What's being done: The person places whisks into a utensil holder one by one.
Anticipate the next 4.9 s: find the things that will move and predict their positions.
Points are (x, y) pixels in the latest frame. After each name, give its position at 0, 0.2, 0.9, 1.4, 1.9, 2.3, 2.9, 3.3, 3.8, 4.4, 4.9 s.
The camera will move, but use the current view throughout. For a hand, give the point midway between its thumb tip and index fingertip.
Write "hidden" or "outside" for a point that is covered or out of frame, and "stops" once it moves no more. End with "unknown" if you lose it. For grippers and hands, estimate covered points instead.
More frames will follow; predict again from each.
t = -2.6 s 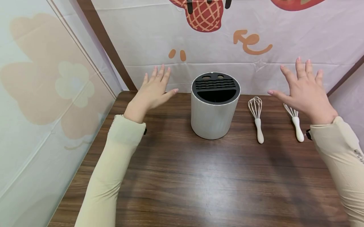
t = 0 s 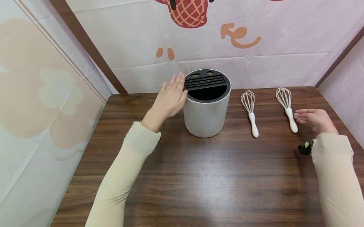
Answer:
white whisk: (288, 110) (288, 110) (289, 110) (288, 110) (291, 110) (289, 109) (287, 105) (287, 102) (284, 99) (285, 95) (283, 95)

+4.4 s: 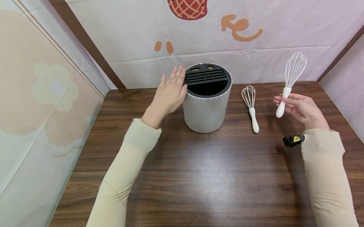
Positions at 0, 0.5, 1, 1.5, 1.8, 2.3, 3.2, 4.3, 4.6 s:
white whisk: (287, 90) (286, 90) (284, 89) (283, 86) (281, 84) (279, 84) (279, 81) (273, 79) (273, 79)
right hand: (273, 97) (271, 97) (269, 95) (268, 93) (266, 92) (265, 92) (264, 89) (258, 89) (257, 89)

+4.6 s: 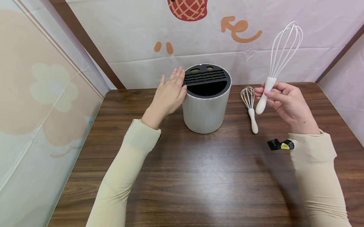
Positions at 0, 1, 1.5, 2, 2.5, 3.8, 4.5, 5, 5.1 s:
white whisk: (271, 80) (266, 76) (261, 74) (253, 74) (249, 73) (240, 71) (230, 70) (226, 69) (224, 68)
right hand: (256, 89) (250, 87) (246, 84) (239, 85) (235, 84) (227, 83) (217, 82) (213, 80) (212, 81)

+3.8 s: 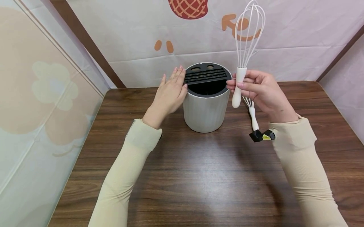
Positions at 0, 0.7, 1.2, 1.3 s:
white whisk: (242, 70) (231, 69) (227, 68) (226, 67)
right hand: (228, 82) (218, 80) (214, 79) (213, 79)

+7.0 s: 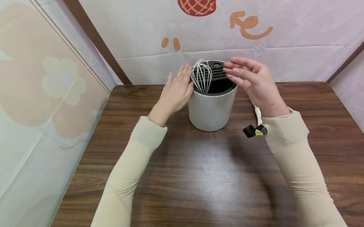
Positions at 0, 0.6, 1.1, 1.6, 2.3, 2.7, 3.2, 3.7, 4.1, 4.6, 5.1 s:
right hand: (224, 65) (234, 69) (239, 74) (243, 81) (254, 90) (257, 94) (258, 100) (259, 107) (258, 109) (253, 113) (250, 114)

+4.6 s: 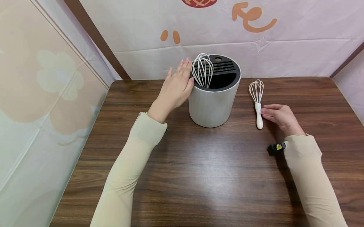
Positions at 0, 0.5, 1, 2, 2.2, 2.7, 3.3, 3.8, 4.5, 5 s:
white whisk: (258, 105) (258, 105) (259, 105) (270, 102) (270, 101) (271, 102) (272, 102) (272, 102) (269, 100) (267, 98)
right hand: (255, 109) (251, 111) (250, 112) (262, 106) (262, 107) (263, 107) (262, 106) (260, 107) (258, 105) (256, 103)

